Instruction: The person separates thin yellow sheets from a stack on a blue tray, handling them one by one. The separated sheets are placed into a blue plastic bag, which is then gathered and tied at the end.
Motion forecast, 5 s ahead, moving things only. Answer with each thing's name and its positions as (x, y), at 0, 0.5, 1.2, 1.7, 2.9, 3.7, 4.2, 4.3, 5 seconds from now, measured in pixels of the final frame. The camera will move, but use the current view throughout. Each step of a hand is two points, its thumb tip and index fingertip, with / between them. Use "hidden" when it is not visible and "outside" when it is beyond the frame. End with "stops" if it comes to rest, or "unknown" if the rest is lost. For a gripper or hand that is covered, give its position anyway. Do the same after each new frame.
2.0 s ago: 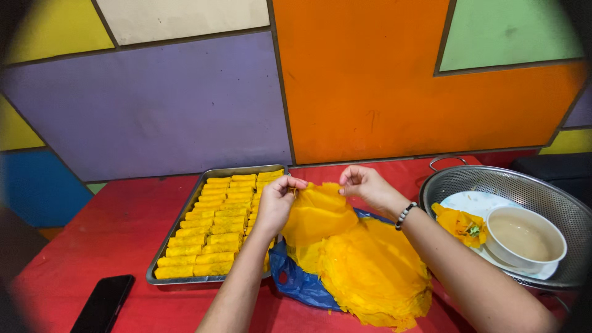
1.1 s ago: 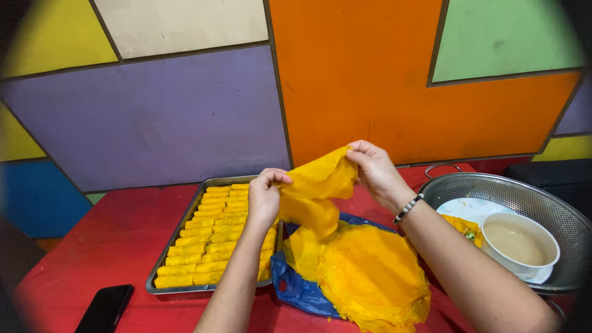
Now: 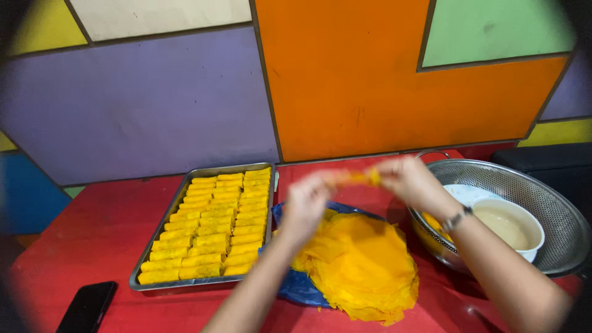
thin yellow sheet: (354, 178) (349, 245) hidden hidden hidden hidden hidden hidden hidden
thin yellow sheet: hidden (303, 236) (313, 238) (319, 228) (363, 250) hidden hidden hidden hidden
thin yellow sheet: hidden hidden hidden hidden (294, 237) (312, 234) (309, 214) (309, 214) (345, 221)
left hand: (329, 189)/(338, 181) (361, 302)/(372, 277) (310, 237)/(305, 225) (310, 200)/(311, 197) (346, 234)/(349, 215) (296, 218)/(291, 214) (316, 195)/(311, 187) (319, 198)/(316, 183) (318, 207)/(325, 210)
right hand: (379, 182)/(372, 177) (396, 243)/(392, 234) (347, 260)/(347, 224) (315, 211)/(309, 195) (385, 238)/(373, 213) (346, 235)/(343, 213) (326, 210)/(329, 177) (325, 199)/(327, 183) (339, 189)/(336, 182)

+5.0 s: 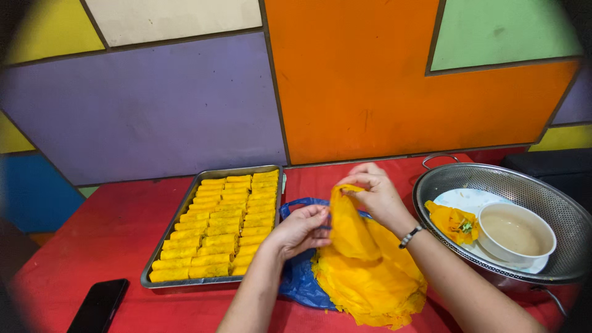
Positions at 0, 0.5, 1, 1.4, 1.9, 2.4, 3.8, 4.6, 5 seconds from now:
thin yellow sheet: (351, 225) (351, 213) (380, 208) (365, 231) (356, 226) (362, 235) (362, 245) hidden hidden
thin yellow sheet: hidden hidden (316, 232) hidden hidden hidden (302, 231) (315, 225) (328, 234)
left hand: (324, 211)/(331, 213) (341, 234)/(341, 223) (321, 215)/(302, 188) (342, 212)/(339, 203) (331, 197)/(328, 198) (346, 225)/(343, 220) (369, 275)/(359, 243) (302, 220)/(301, 214) (332, 203)/(332, 194)
right hand: (345, 193)/(342, 185) (362, 182)/(359, 176) (361, 190)/(354, 186) (366, 195)/(362, 201) (377, 199)/(372, 204) (368, 209)/(362, 206) (367, 265)/(360, 235) (343, 235)/(341, 219) (337, 206)/(335, 205)

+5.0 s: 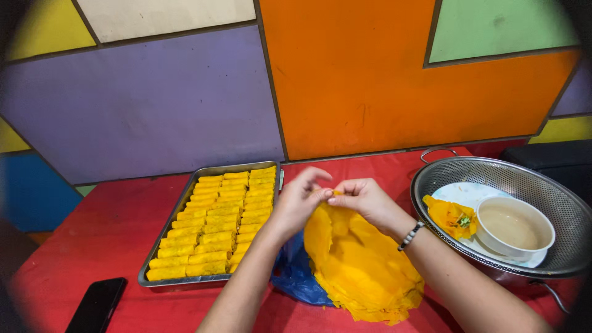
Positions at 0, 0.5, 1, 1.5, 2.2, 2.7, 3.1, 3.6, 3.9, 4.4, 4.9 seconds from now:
thin yellow sheet: (322, 228) (346, 218) (345, 222) (328, 223) (333, 230) (337, 219) (341, 213) (357, 190) (362, 245) (361, 247) hidden
left hand: (326, 196)/(326, 187) (336, 216)/(317, 194) (321, 209)/(305, 193) (327, 203)/(324, 202) (313, 199)/(329, 194) (311, 199)/(310, 188) (319, 196)/(311, 172) (326, 190)/(333, 177) (323, 263)/(337, 260) (353, 275)/(345, 238) (345, 243)/(326, 222)
right hand: (332, 199)/(329, 199) (351, 188)/(344, 196) (354, 190)/(351, 198) (363, 204)/(361, 192) (354, 199)/(353, 201) (367, 189)/(364, 178) (366, 190)/(361, 181) (396, 184)/(382, 171) (391, 286)/(370, 273) (368, 289)/(360, 250) (367, 291)/(358, 252)

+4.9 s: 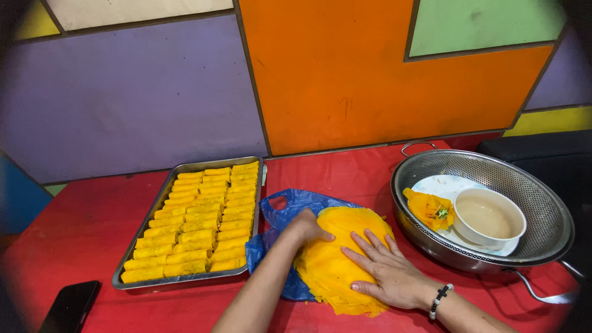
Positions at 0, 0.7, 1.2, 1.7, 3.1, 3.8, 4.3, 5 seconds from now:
stack of thin yellow sheets: (346, 261) (345, 253) (352, 181) (333, 227) (326, 238) (348, 249) (342, 247) (319, 235)
blue plastic bag: (278, 231) (278, 231) (278, 231) (278, 231) (278, 231) (288, 202) (290, 183) (281, 178)
left hand: (332, 240)/(313, 220) (338, 228)/(342, 176) (337, 160)/(332, 99) (316, 209)/(307, 169) (342, 189)/(343, 189) (258, 160)/(253, 159) (303, 155)/(302, 150) (284, 212)/(305, 192)
right hand: (352, 287)/(344, 249) (359, 277)/(348, 239) (376, 190)/(341, 193) (376, 195)/(341, 194) (378, 207)/(338, 201) (404, 218)/(352, 217) (394, 205)/(338, 208) (364, 199)/(321, 199)

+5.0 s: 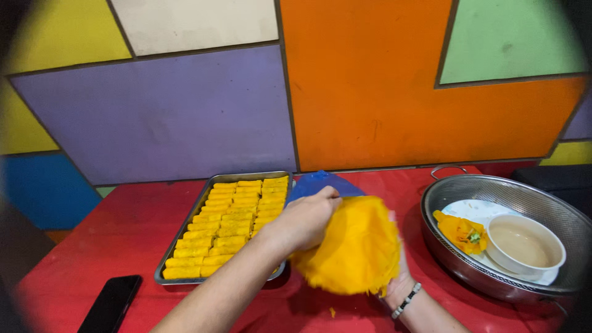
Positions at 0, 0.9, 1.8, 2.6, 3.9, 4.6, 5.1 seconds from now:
stack of thin yellow sheets: (352, 245) (371, 232) (361, 225) (343, 244) (346, 247) (346, 247) (359, 252)
blue plastic bag: (322, 187) (346, 188) (372, 215) (350, 242) (356, 253) (360, 258) (370, 242)
left hand: (318, 221)/(338, 203) (340, 251)/(353, 208) (331, 299)/(340, 253) (325, 258)/(331, 251) (383, 308)/(378, 269) outside/(362, 312) (387, 290)/(356, 214)
right hand: (396, 214)/(352, 212) (399, 210)/(369, 205) (395, 202)/(381, 202) (360, 209)/(341, 209) (356, 241)/(354, 220) (410, 309)/(399, 286) (398, 247)/(387, 235)

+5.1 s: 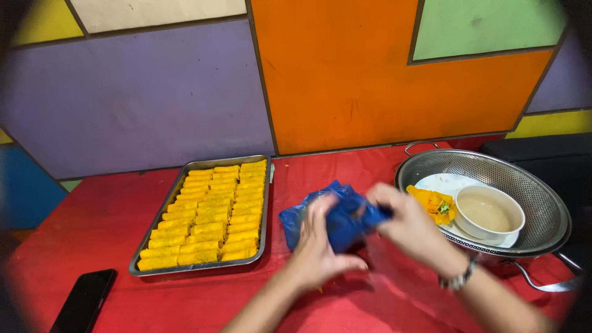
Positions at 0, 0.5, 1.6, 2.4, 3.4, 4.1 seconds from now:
stack of thin yellow sheets: (339, 234) (352, 238) (382, 178) hidden hidden hidden
blue plastic bag: (339, 218) (354, 227) (380, 171) (340, 224) (325, 214) (330, 207)
left hand: (366, 268)/(334, 198) (360, 213)/(354, 195) (327, 157)/(329, 157) (307, 191)/(309, 179) (317, 193)/(319, 204) (338, 219)/(316, 183)
right hand: (375, 226)/(365, 216) (329, 144)/(328, 139) (343, 199)/(336, 205) (323, 181)/(322, 188) (326, 194)/(326, 195) (335, 198)/(338, 195)

